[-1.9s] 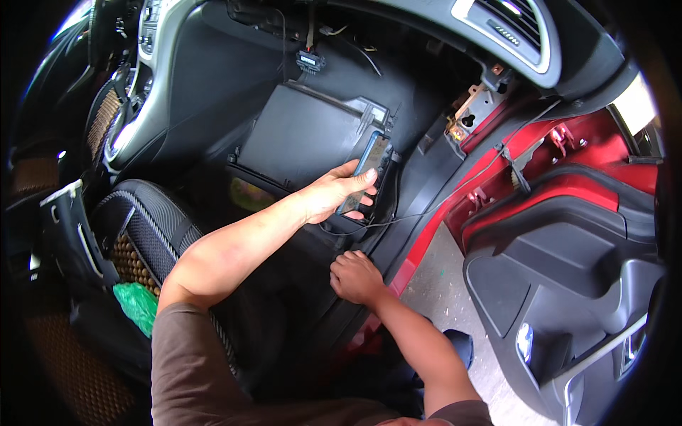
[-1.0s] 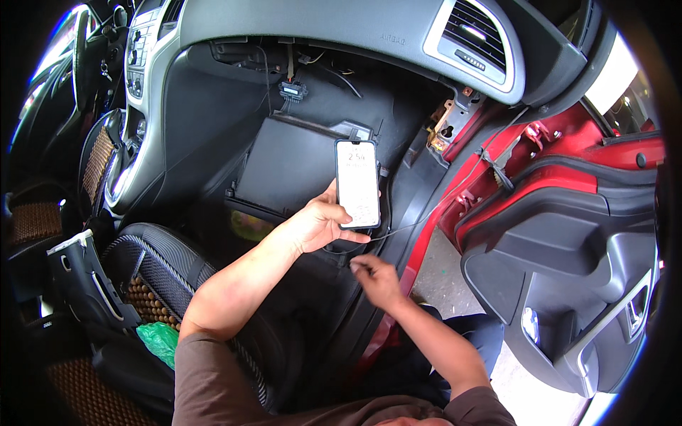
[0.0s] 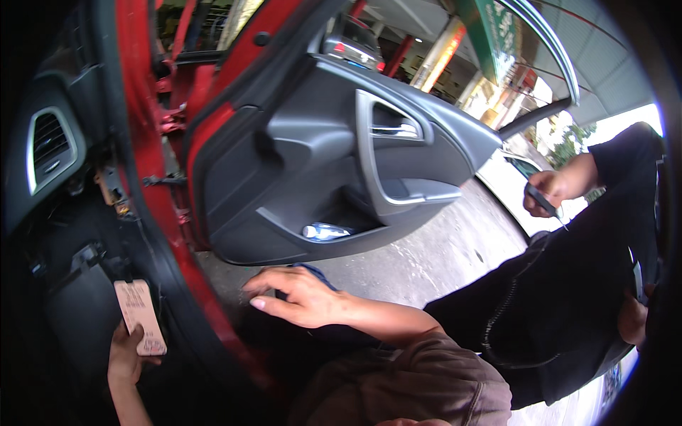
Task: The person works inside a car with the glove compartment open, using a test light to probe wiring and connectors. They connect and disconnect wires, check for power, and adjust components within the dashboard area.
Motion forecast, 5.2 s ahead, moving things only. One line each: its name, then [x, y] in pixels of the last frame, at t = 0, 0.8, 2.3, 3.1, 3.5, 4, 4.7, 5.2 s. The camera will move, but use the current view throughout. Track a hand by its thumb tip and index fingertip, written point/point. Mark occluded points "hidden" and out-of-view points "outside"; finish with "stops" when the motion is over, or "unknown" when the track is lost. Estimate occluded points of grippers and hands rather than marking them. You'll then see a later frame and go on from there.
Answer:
smartphone: [141, 317] [155, 374] stops
test light with coiled cord and clip: hidden [588, 263] [490, 245] [206, 315] [212, 277] [246, 308] [246, 321] [241, 329]
left hand: [139, 326]/[138, 313] [150, 376]/[137, 372] [152, 352]/[141, 351] [182, 331]/[185, 329] [152, 338]/[151, 326] [109, 309]/[86, 280] [107, 207]/[84, 216] [119, 207]/[100, 215]
right hand: [256, 302]/[249, 289] [577, 297]/[581, 250] [501, 223]/[497, 219] [186, 332]/[187, 323] [193, 278]/[196, 280] [233, 320]/[236, 321] [234, 333]/[239, 334] [228, 342]/[234, 342]

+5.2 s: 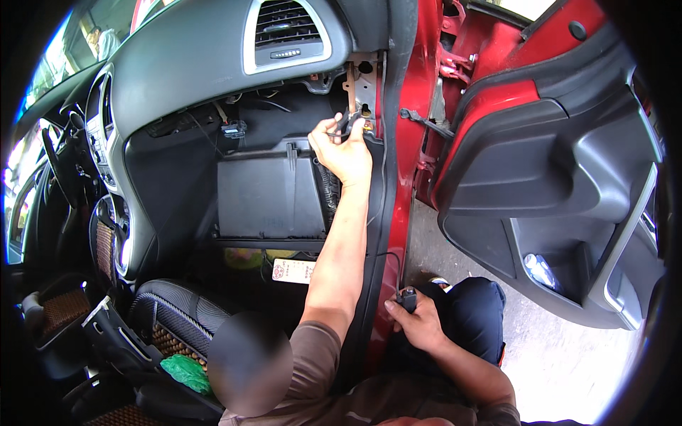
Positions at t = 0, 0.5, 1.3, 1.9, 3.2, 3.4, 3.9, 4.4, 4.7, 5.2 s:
test light with coiled cord and clip: [407, 301] [406, 305] [354, 262] [337, 245] [266, 98] [262, 98] [267, 97] [275, 96] [266, 98] [266, 100]
black wiring connector: [233, 130] [233, 130] [233, 130] [233, 128] [255, 123] [253, 123] [255, 123] [252, 123] stops
left hand: [360, 122]/[334, 120] [358, 121]/[324, 114] [251, 143]/[243, 141] [238, 129]/[222, 128] [262, 131]/[247, 114] [262, 131]/[246, 114] [264, 131]/[249, 115] [260, 129]/[246, 115] stops
right hand: [387, 303]/[391, 306] [387, 306]/[391, 309] [339, 256]/[337, 259] [324, 229]/[325, 243] [252, 105]/[257, 99] [247, 107]/[253, 101] [254, 102]/[259, 97] [261, 101]/[266, 96] [253, 106]/[258, 100] [253, 108]/[257, 101]

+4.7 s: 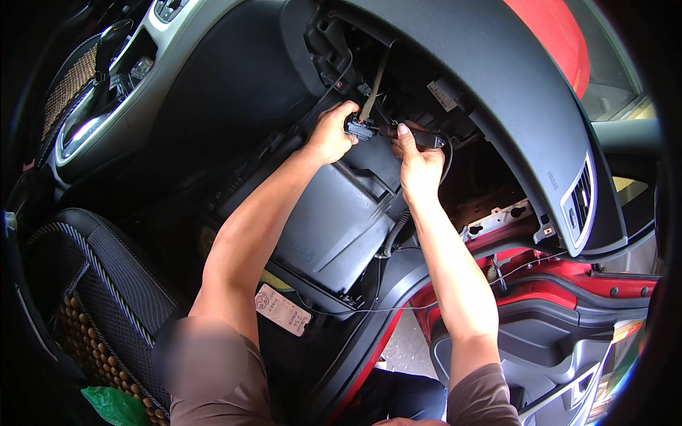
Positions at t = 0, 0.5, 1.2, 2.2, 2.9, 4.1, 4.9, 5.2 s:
test light with coiled cord and clip: [416, 136] [409, 135] [412, 136] [412, 139] [407, 126] [398, 118] [396, 116] [385, 114]
left hand: [356, 140]/[358, 113] [356, 140]/[359, 113] [355, 138]/[359, 112] [357, 141]/[358, 113] [349, 139]/[359, 112] [363, 131]/[362, 112] [363, 125]/[363, 119] [358, 122]/[363, 116]
right hand: [400, 128]/[401, 125] [392, 128]/[395, 124] [397, 128]/[399, 125] [397, 131]/[399, 126] [387, 121]/[391, 117] [380, 112]/[383, 117] [351, 159]/[369, 148] [401, 289]/[407, 272]

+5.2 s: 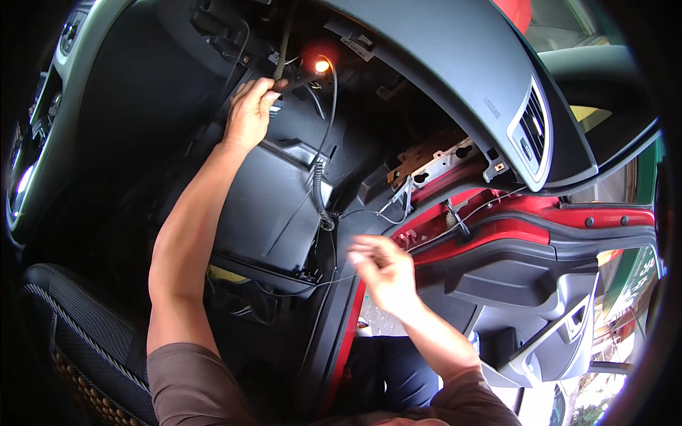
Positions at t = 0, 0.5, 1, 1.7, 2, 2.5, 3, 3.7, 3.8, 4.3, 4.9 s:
test light with coiled cord and clip: [302, 78] [293, 76] [288, 76] [284, 79] [280, 86] [280, 85] [281, 85] [285, 87] stops
right hand: [353, 256]/[355, 236] [409, 192]/[402, 195] [410, 185]/[401, 188] [336, 97]/[326, 95] [309, 81]/[301, 80] [302, 82]/[295, 83] [298, 82]/[294, 86] [303, 83]/[297, 86] [303, 82]/[297, 85] [304, 82]/[296, 85] [310, 82]/[301, 84]

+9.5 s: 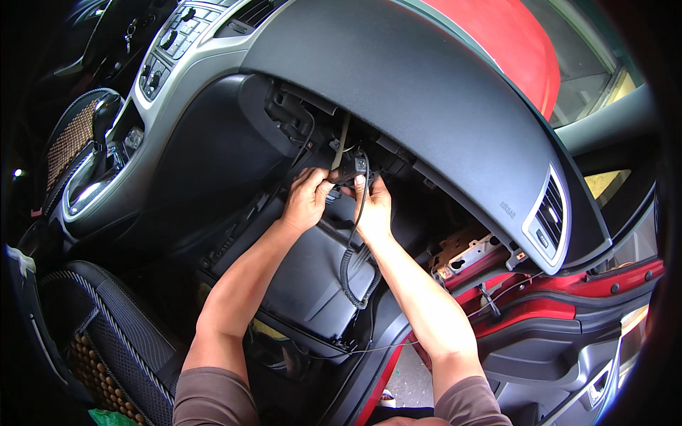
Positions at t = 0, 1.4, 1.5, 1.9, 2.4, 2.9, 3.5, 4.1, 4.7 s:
test light with coiled cord and clip: [350, 170] [352, 168] [352, 169] [352, 168] [352, 168] [361, 168] [368, 166] [365, 166] [357, 168]
right hand: [357, 174]/[352, 176] [357, 175]/[352, 167] [357, 175]/[352, 167] [357, 175]/[352, 169] [357, 176]/[352, 173] [361, 175]/[359, 170] [365, 172]/[362, 167] [363, 172]/[359, 169] [356, 175]/[355, 169]

